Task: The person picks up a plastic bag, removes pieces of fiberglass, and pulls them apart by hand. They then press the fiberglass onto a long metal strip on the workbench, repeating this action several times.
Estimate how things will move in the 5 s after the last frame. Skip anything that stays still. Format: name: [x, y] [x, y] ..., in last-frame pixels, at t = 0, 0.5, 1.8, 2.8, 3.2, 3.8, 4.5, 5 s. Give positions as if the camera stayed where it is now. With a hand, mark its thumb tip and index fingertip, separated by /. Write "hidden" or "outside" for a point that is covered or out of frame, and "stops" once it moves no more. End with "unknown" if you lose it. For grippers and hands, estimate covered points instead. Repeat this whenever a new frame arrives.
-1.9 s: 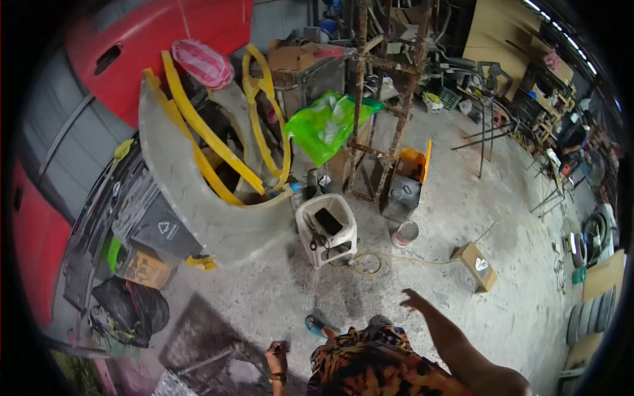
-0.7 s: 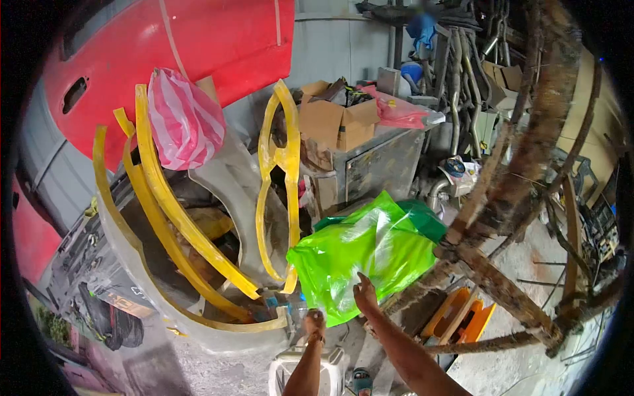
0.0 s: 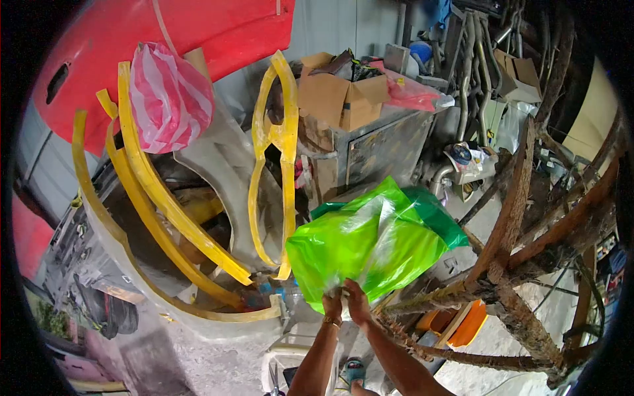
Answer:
bunch of white fiberglass strands: [339, 284] [287, 343] hidden hidden hidden hidden hidden hidden
left hand: [341, 284]/[339, 283] [278, 346]/[279, 341] unknown
right hand: [350, 294]/[348, 279] [297, 360]/[296, 355] unknown

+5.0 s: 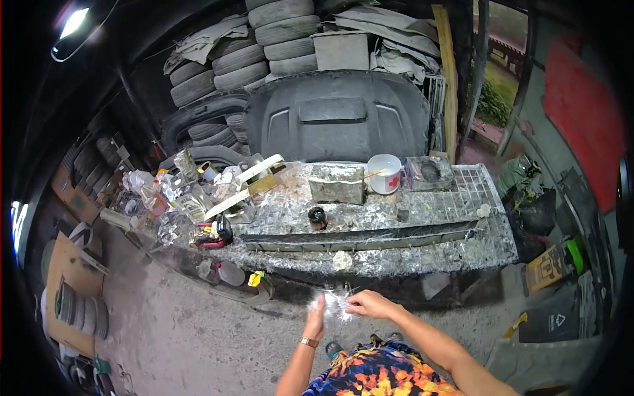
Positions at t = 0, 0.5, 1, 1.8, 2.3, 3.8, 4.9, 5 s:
bunch of white fiberglass strands: [330, 304] [325, 290] [324, 295] [298, 292] [306, 294] [276, 295] [253, 257] [254, 255]
left hand: [322, 295]/[330, 295] [324, 285]/[330, 282] [323, 284]/[326, 286] [285, 284]/[295, 278] [298, 285]/[310, 282] [269, 287]/[282, 282] [246, 245]/[254, 244] [247, 246]/[255, 246]
right hand: [348, 307]/[357, 305] [335, 289]/[340, 292] [332, 295]/[338, 295] [335, 306]/[339, 310] [336, 299]/[341, 302] [288, 303]/[292, 304] [264, 255]/[269, 258] [260, 260]/[263, 262]

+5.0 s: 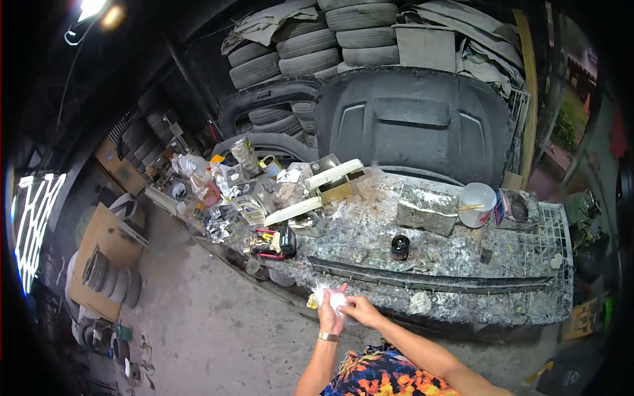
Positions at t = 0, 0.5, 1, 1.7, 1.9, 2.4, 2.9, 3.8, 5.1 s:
bunch of white fiberglass strands: [331, 299] [322, 298] [278, 270] [296, 279] [300, 283] [311, 280] [310, 276] [287, 277] [284, 267]
left hand: [324, 288]/[334, 289] [311, 288]/[323, 286] [284, 263]/[289, 270] [300, 277]/[300, 274] [295, 283]/[300, 272] [302, 277]/[311, 268] [304, 273]/[309, 267] [290, 278]/[292, 277] [289, 259]/[292, 262]
right hand: [338, 306]/[340, 307] [341, 297]/[341, 299] [328, 284]/[331, 287] [316, 274]/[316, 276] [316, 265]/[317, 269] [323, 266]/[323, 268] [320, 275]/[319, 260] [326, 291]/[325, 293] [306, 283]/[307, 285]

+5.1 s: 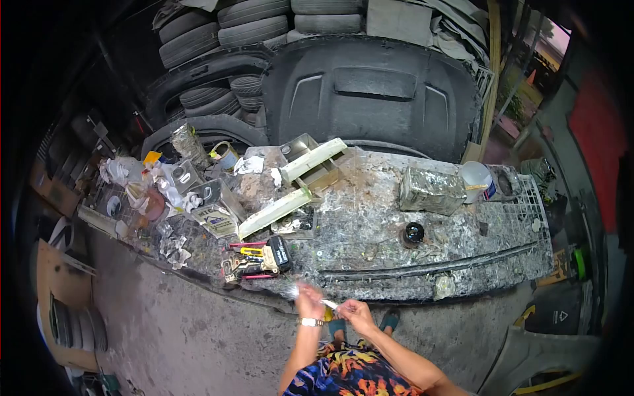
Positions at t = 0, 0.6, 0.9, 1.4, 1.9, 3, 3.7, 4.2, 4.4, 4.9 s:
bunch of white fiberglass strands: [295, 292] [321, 298] [330, 297] [340, 296] [342, 291] [308, 288] [315, 293] [331, 295] [341, 300] [352, 295]
left hand: [297, 279]/[304, 284] [332, 291]/[331, 296] [324, 294]/[324, 285] [329, 293]/[336, 284] [331, 290]/[336, 284] [296, 277]/[311, 273] [319, 287]/[328, 292] [333, 290]/[333, 283] [338, 295]/[341, 286] [344, 291]/[350, 283]
right hand: [338, 306]/[338, 308] [341, 297]/[341, 298] [339, 277]/[341, 280] [349, 284]/[349, 281] [353, 287]/[350, 274] [351, 304]/[352, 311] [355, 298]/[352, 301] [350, 279]/[351, 283] [350, 274]/[351, 278] [360, 288]/[358, 278]

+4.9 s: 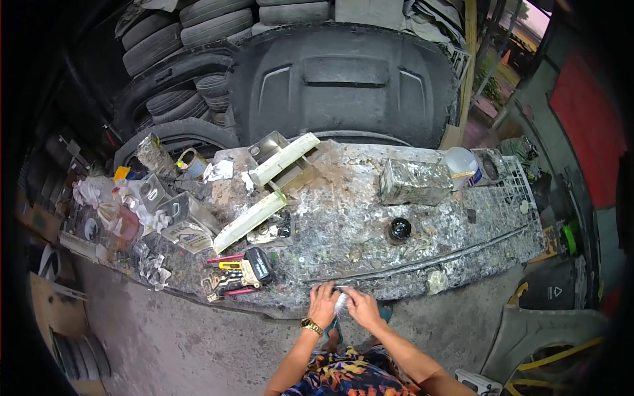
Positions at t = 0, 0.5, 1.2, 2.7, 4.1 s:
bunch of white fiberglass strands: [341, 303] [343, 300] [327, 310] [326, 312] [333, 306]
left hand: [333, 300]/[338, 291] [338, 302]/[341, 291] [320, 298]/[335, 294] [325, 308]/[323, 302] [325, 306]/[330, 296]
right hand: [349, 297]/[345, 286] [352, 294]/[347, 280] [347, 315]/[343, 308] [349, 298]/[349, 299] [343, 278]/[344, 281]

